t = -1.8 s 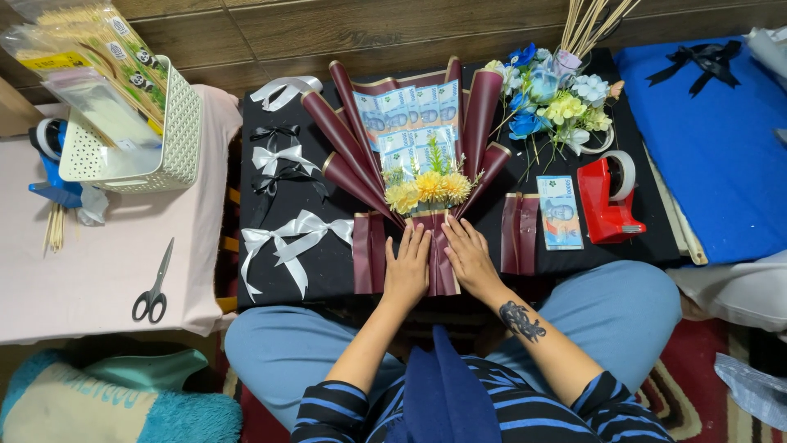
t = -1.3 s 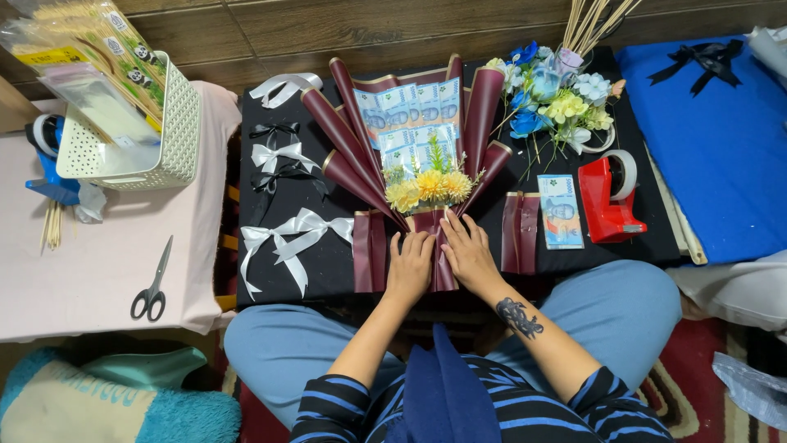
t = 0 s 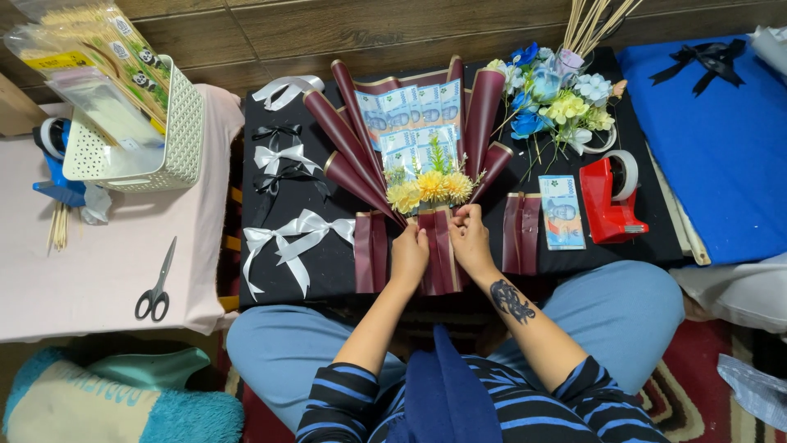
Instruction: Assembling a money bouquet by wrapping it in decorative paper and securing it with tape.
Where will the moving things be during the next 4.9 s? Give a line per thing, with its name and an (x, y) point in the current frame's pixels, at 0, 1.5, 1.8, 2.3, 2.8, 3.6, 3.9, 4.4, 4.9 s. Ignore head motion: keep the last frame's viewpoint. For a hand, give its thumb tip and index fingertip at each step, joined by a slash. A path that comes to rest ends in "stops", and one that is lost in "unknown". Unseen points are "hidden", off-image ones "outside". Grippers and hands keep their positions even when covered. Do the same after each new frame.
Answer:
left hand: (423, 230)/(423, 234) (439, 248)/(436, 218) (440, 249)/(436, 218) (439, 248)/(430, 225) (447, 253)/(434, 227) (445, 261)/(442, 236) (450, 268)/(444, 236) (452, 269)/(444, 236) (459, 268)/(442, 237)
right hand: (453, 227)/(460, 215) (451, 244)/(439, 215) (451, 262)/(441, 216) (445, 267)/(441, 216) (449, 264)/(441, 216) (452, 260)/(437, 218) (453, 256)/(438, 218) (454, 244)/(439, 215) (580, 194)/(583, 181)

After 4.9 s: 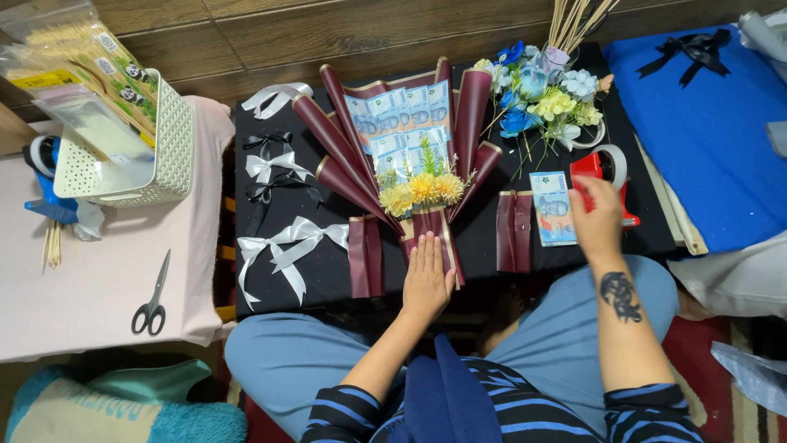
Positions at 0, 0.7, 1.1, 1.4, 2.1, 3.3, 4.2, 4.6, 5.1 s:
strip of clear tape: hidden hidden hidden (621, 224) (624, 226) (468, 226) (450, 216) hidden hidden
right hand: (570, 190)/(572, 178) (623, 214)/(621, 214) (630, 213)/(630, 212) (630, 222)/(629, 222) (626, 230)/(654, 226) (474, 244)/(483, 221) (450, 227)/(455, 204) (433, 223)/(422, 204) (427, 227)/(422, 209)

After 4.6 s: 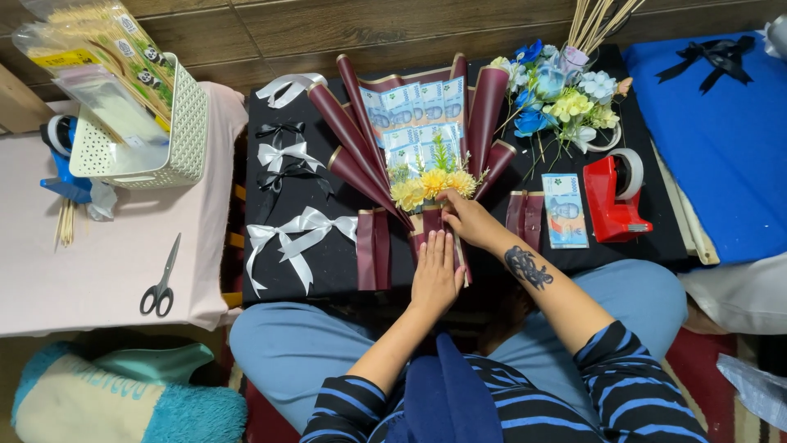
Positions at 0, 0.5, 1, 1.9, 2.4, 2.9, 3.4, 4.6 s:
pleated maroon paper piece: (441, 242) (440, 242) (439, 242) (439, 242) (440, 241) (443, 240) (442, 247) (421, 250)
left hand: (465, 267)/(449, 235) (464, 267)/(448, 236) (463, 267)/(447, 236) (461, 266)/(447, 236) (463, 266)/(447, 235) (463, 268)/(445, 236) (429, 260)/(415, 238) (423, 251)/(407, 237)
right hand: (447, 219)/(437, 199) (440, 222)/(436, 204) (440, 221)/(437, 203) (438, 218)/(436, 206) (440, 222)/(457, 207) (450, 226)/(465, 231) (455, 231)/(462, 234) (423, 245)/(426, 247)

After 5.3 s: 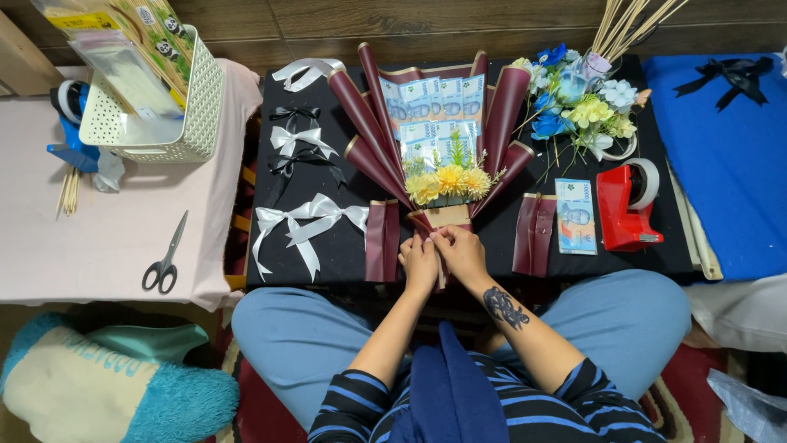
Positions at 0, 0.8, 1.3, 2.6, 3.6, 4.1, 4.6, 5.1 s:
money bouquet with maroon wrap and yellow flowers: (438, 148) (438, 148) (438, 148) (438, 148) (435, 146) (449, 124) (459, 130) (458, 130)
left hand: (431, 240)/(420, 233) (436, 249)/(422, 233) (434, 256)/(414, 229) (430, 234)/(421, 225) (432, 237)/(420, 232) (432, 250)/(399, 227) (437, 252)/(403, 222) (446, 259)/(409, 224)
right hand: (434, 240)/(435, 242) (439, 243)/(437, 241) (432, 242)/(423, 222) (439, 271)/(429, 218) (451, 242)/(463, 228) (450, 247)/(451, 223) (445, 255)/(447, 218) (443, 252)/(454, 216)

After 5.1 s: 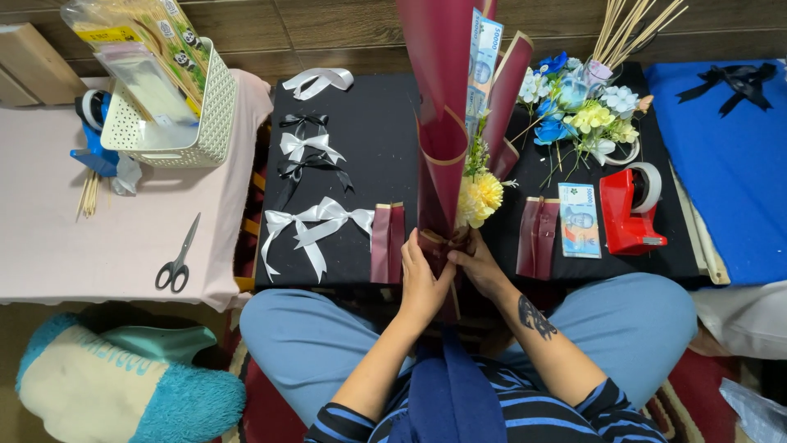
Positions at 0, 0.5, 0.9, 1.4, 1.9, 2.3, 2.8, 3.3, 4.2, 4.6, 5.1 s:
money bouquet with maroon wrap and yellow flowers: (465, 135) (471, 139) (473, 141) (471, 142) (473, 140) (480, 140) (483, 141) (463, 134) (437, 127) (428, 125) (425, 124)
left hand: (453, 262)/(417, 228) (454, 265)/(419, 231) (457, 267)/(434, 249) (458, 265)/(436, 243) (457, 265)/(436, 245) (464, 266)/(435, 238) (462, 264)/(440, 248) (454, 263)/(432, 239) stops
right hand: (450, 256)/(461, 220) (445, 258)/(458, 219) (446, 262)/(456, 225) (443, 265)/(461, 220) (446, 264)/(463, 218) (447, 260)/(465, 218) (451, 268)/(465, 225) (675, 236)/(674, 235) (665, 249)/(664, 252) stops

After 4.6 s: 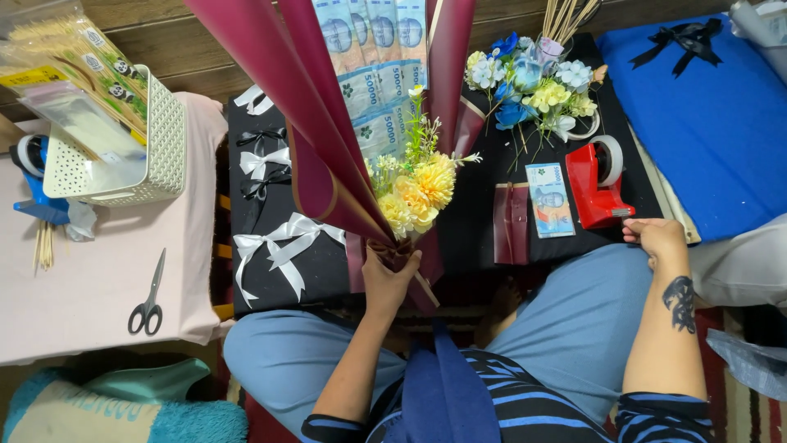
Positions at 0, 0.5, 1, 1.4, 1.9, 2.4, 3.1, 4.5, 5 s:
money bouquet with maroon wrap and yellow flowers: (373, 129) (369, 129) (378, 125) (393, 129) (395, 135) (464, 104) (489, 111) (468, 98) (412, 102)
pleated maroon paper piece: (402, 266) (404, 270) (409, 270) (390, 262) (382, 258) hidden hidden hidden (358, 248)
strip of clear tape: (621, 214) (621, 214) (610, 222) (579, 234) (425, 260) hidden hidden hidden hidden
left hand: (417, 256)/(395, 241) (417, 257)/(397, 242) (422, 257)/(402, 240) (407, 254)/(386, 246) (402, 257)/(372, 246) (389, 249)/(366, 236) (388, 244)/(372, 231) (385, 251)/(360, 231) (385, 254)/(359, 237)
right hand: (631, 221)/(629, 222) (626, 219)/(625, 221) (611, 224)/(610, 230) (582, 235)/(581, 234) (431, 264)/(425, 248) (367, 240)/(296, 212) (362, 227)/(306, 218) (365, 223)/(364, 215) (351, 253)/(343, 238)

